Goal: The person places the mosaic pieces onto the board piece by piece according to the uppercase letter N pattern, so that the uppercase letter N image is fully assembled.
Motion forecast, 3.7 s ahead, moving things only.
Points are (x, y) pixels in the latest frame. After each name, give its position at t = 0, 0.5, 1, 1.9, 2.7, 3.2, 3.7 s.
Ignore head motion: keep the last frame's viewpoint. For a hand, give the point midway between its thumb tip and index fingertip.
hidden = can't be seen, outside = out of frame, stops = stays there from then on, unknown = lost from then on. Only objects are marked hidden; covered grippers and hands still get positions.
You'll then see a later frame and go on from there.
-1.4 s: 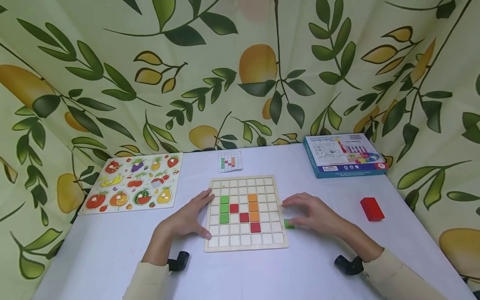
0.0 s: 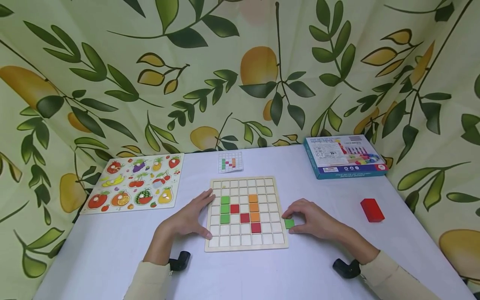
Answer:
green square mosaic tile: (289, 223) (289, 221) (291, 212) (246, 221) (227, 228) stops
right hand: (288, 228) (289, 225) (291, 216) (248, 226) (228, 234) stops

